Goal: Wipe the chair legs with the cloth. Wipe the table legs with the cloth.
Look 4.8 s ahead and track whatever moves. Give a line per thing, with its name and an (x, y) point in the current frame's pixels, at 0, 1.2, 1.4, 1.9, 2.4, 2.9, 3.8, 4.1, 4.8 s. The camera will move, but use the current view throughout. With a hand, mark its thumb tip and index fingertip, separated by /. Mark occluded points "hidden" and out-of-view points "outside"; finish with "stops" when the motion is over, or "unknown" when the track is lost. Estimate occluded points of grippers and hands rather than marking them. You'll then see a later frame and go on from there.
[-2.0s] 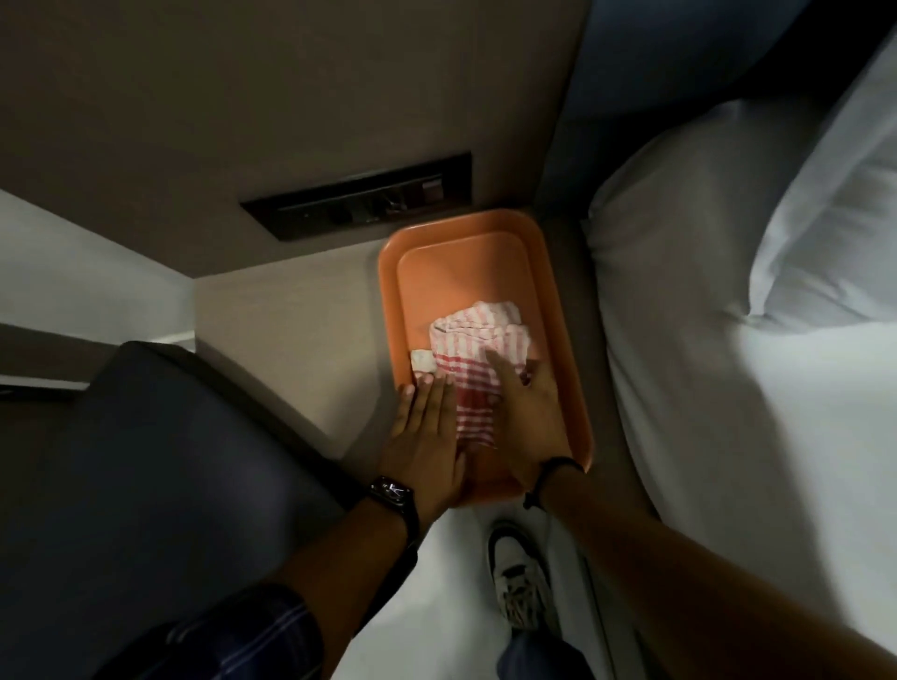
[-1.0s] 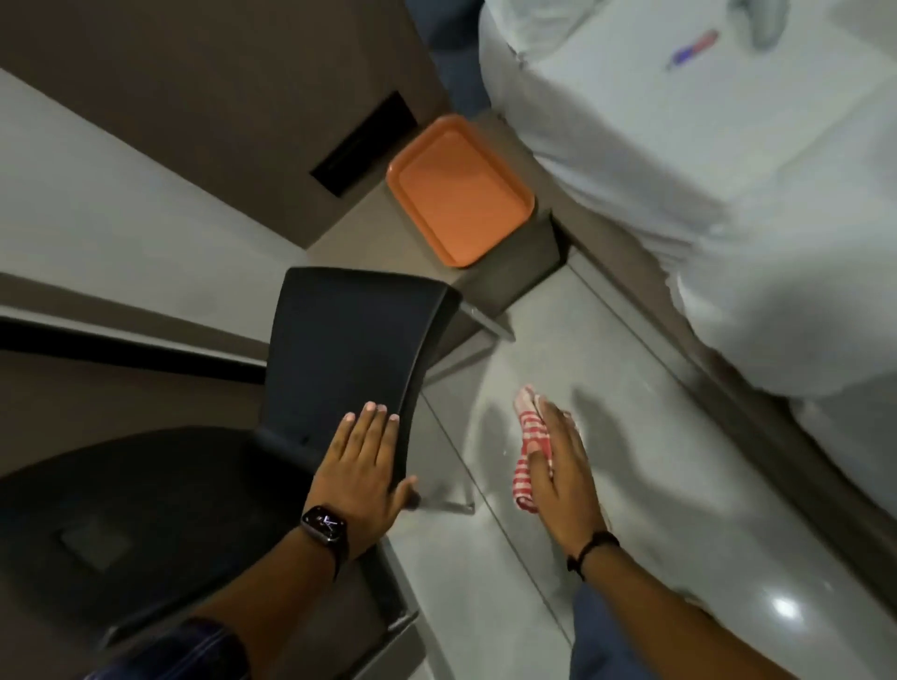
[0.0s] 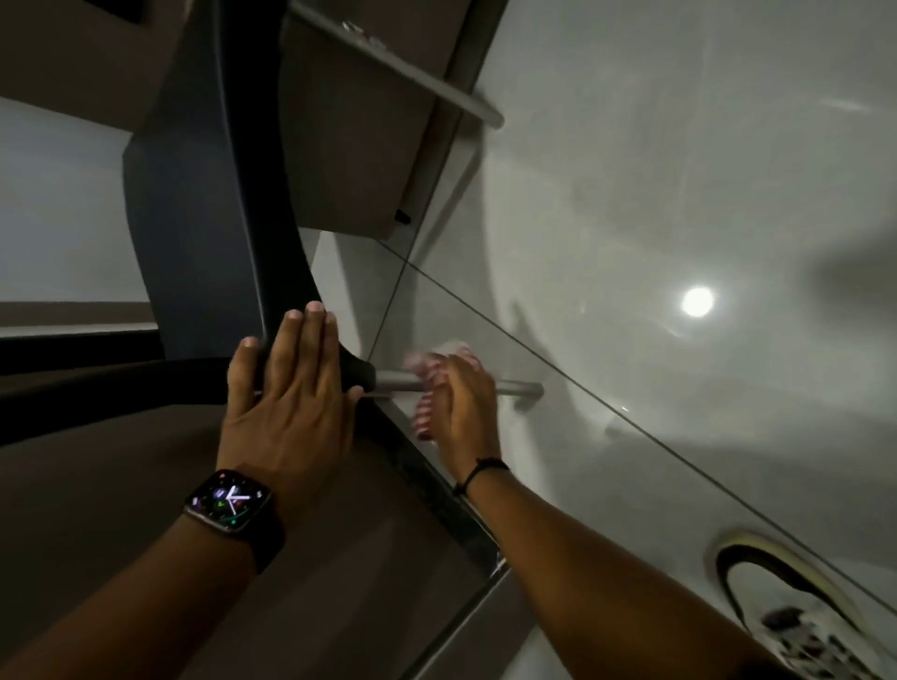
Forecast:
red and white striped cloth: (436, 387) (422, 379) (412, 373) (414, 357) (401, 350) (401, 350) (482, 374) (423, 325) outside
left hand: (353, 385)/(323, 316) (375, 355)/(331, 299) (375, 374)/(333, 306) (366, 365)/(319, 285) (364, 361)/(325, 288) (359, 348)/(322, 283) (353, 340)/(324, 275) (278, 233)/(225, 134) outside
right hand: (439, 371)/(424, 359) (432, 356)/(407, 361) (413, 364)/(394, 362) (411, 358)/(390, 357) (384, 357)/(362, 347) (375, 362)/(362, 339) (483, 363)/(465, 361) (446, 308)/(429, 305) outside

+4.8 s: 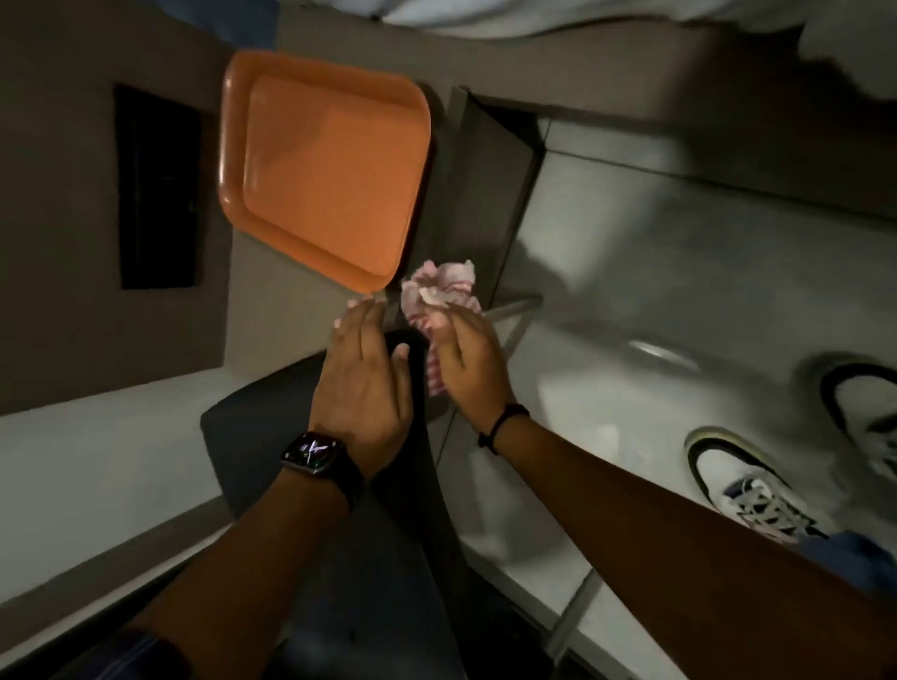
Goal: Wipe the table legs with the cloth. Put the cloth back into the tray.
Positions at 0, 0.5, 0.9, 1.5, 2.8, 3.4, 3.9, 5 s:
red and white striped cloth: (437, 306) (452, 306) (500, 298) (499, 296) (481, 308) (471, 312) (512, 298) (225, 163)
left hand: (401, 345)/(379, 303) (408, 341)/(386, 310) (407, 342)/(386, 310) (408, 346)/(388, 308) (404, 342)/(377, 305) (401, 341)/(373, 306) (398, 337)/(374, 300) (208, 185)/(194, 161)
right hand: (446, 313)/(429, 310) (453, 327)/(437, 319) (494, 305)/(484, 303) (493, 308)/(484, 300) (478, 321)/(464, 315) (465, 320)/(451, 319) (504, 296)/(498, 287) (239, 137)/(228, 136)

